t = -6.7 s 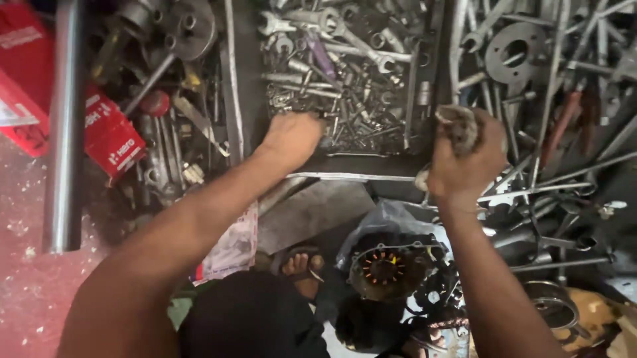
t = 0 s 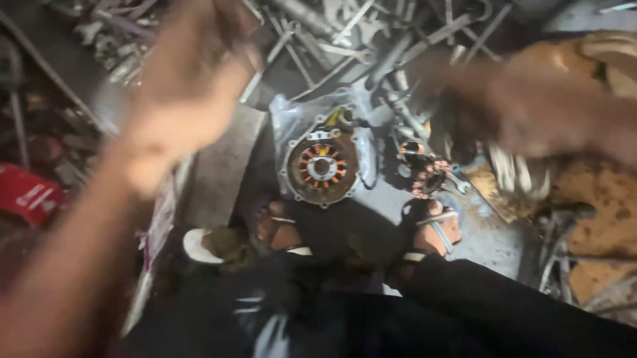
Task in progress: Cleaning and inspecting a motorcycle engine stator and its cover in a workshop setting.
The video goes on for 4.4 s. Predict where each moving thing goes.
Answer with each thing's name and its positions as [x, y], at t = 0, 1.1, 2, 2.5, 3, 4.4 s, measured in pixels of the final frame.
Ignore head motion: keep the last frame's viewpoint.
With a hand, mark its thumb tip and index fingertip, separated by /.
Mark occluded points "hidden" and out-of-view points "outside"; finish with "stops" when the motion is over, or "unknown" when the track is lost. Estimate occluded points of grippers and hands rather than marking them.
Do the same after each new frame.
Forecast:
engine cover with copper stator: [322, 164] [326, 147] [325, 147] [326, 147] [329, 147] [330, 149]
dirty cloth rag: [516, 169] [390, 180] [383, 170] stops
left hand: [241, 36]/[245, 25] [306, 136]/[299, 114] [307, 135]/[296, 116] [304, 137]/[296, 117] [306, 133]/[298, 112] [305, 129]/[301, 110]
right hand: [447, 108]/[421, 96] [346, 148]/[369, 125] [330, 139]/[361, 123] [330, 138]/[359, 119] stops

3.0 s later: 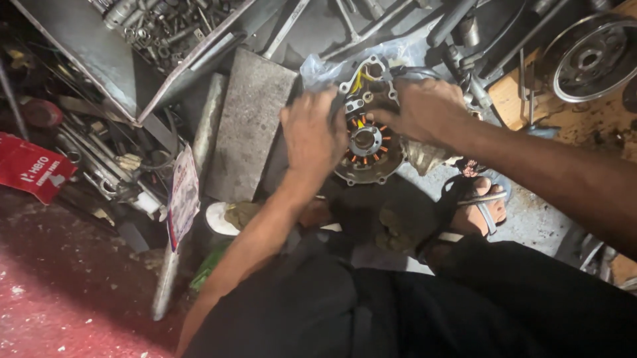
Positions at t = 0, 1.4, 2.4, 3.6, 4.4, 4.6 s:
dirty cloth rag: [428, 157] [429, 157] [434, 148] [432, 148] [432, 144] [428, 145]
thin metal scraper blade: [337, 106] [337, 106] [337, 108] [342, 95] [340, 89] [341, 81]
left hand: [340, 116]/[333, 91] [339, 111]/[337, 89] [343, 118]/[336, 96] [348, 100]/[339, 81] [345, 93]/[337, 70] [346, 90]/[338, 68]
right hand: [367, 120]/[401, 95] [369, 119]/[401, 92] [359, 116]/[394, 92] stops

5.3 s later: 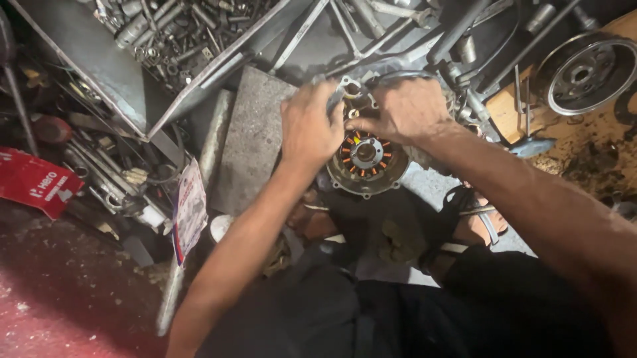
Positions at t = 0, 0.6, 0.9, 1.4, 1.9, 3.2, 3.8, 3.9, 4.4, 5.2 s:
dirty cloth rag: [422, 158] [421, 162] [420, 162] [421, 161] [417, 160] [402, 166] stops
thin metal scraper blade: [335, 98] [335, 107] [334, 103] [337, 102] [337, 91] [340, 55] [354, 59] [344, 57] stops
left hand: [340, 110]/[334, 89] [340, 109]/[335, 89] [342, 107]/[335, 86] [342, 107]/[336, 87] [343, 101]/[337, 82] [348, 58]/[324, 15] [359, 71]/[336, 21] [356, 66]/[332, 20] [353, 69]/[324, 28] [353, 72]/[327, 31]
right hand: [350, 133]/[378, 104] [350, 133]/[379, 108] [350, 134]/[381, 109] [350, 135]/[379, 106] [346, 139]/[378, 113] [350, 117]/[384, 109] stops

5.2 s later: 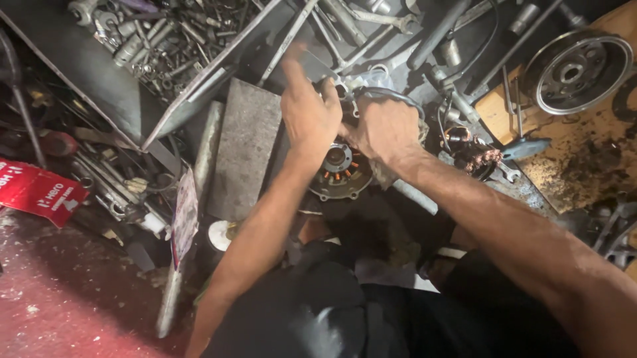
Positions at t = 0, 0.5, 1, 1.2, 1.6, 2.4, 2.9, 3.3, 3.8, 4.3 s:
dirty cloth rag: [383, 175] [383, 173] [383, 172] [382, 171] [385, 169] [393, 167] [397, 164] stops
thin metal scraper blade: [317, 68] [320, 66] [328, 67] [332, 66] [325, 55] [303, 48] [322, 56] stops
left hand: [330, 80]/[299, 41] [330, 81]/[301, 42] [335, 83]/[315, 33] [334, 84]/[322, 30] [332, 74]/[322, 20] [316, 70]/[294, 11] [319, 76]/[324, 16] [321, 79]/[316, 21] [320, 77]/[314, 23] [323, 73]/[318, 20]

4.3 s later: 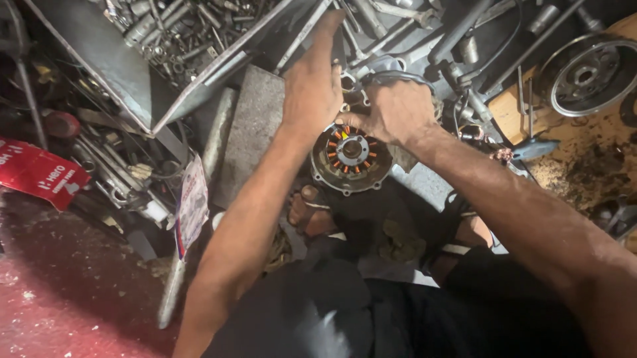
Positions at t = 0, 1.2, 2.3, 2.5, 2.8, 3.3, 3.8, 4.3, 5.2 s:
engine cover with copper stator: [352, 143] [355, 142] [363, 137] [361, 133] [362, 134] [365, 132] [366, 133] [367, 137] [368, 131]
dirty cloth rag: [403, 158] [407, 157] [415, 146] [414, 141] [415, 142] stops
thin metal scraper blade: [339, 48] [308, 45] [320, 120] [317, 130] [316, 137] [316, 132] [322, 127] [319, 134] [319, 129]
left hand: [337, 64]/[337, 9] [315, 71]/[305, 14] [320, 135]/[322, 94] [319, 143]/[323, 102] [316, 146]/[322, 107] [315, 147]/[321, 110] [318, 145]/[325, 111] [318, 145]/[322, 109] [320, 147]/[317, 110]
right hand: [339, 122]/[371, 102] [342, 124]/[372, 101] [342, 122]/[378, 93] [343, 122]/[378, 92] [345, 119]/[382, 93] [347, 121]/[383, 92] [348, 122]/[383, 93] [349, 120]/[385, 91] [349, 117]/[382, 88]

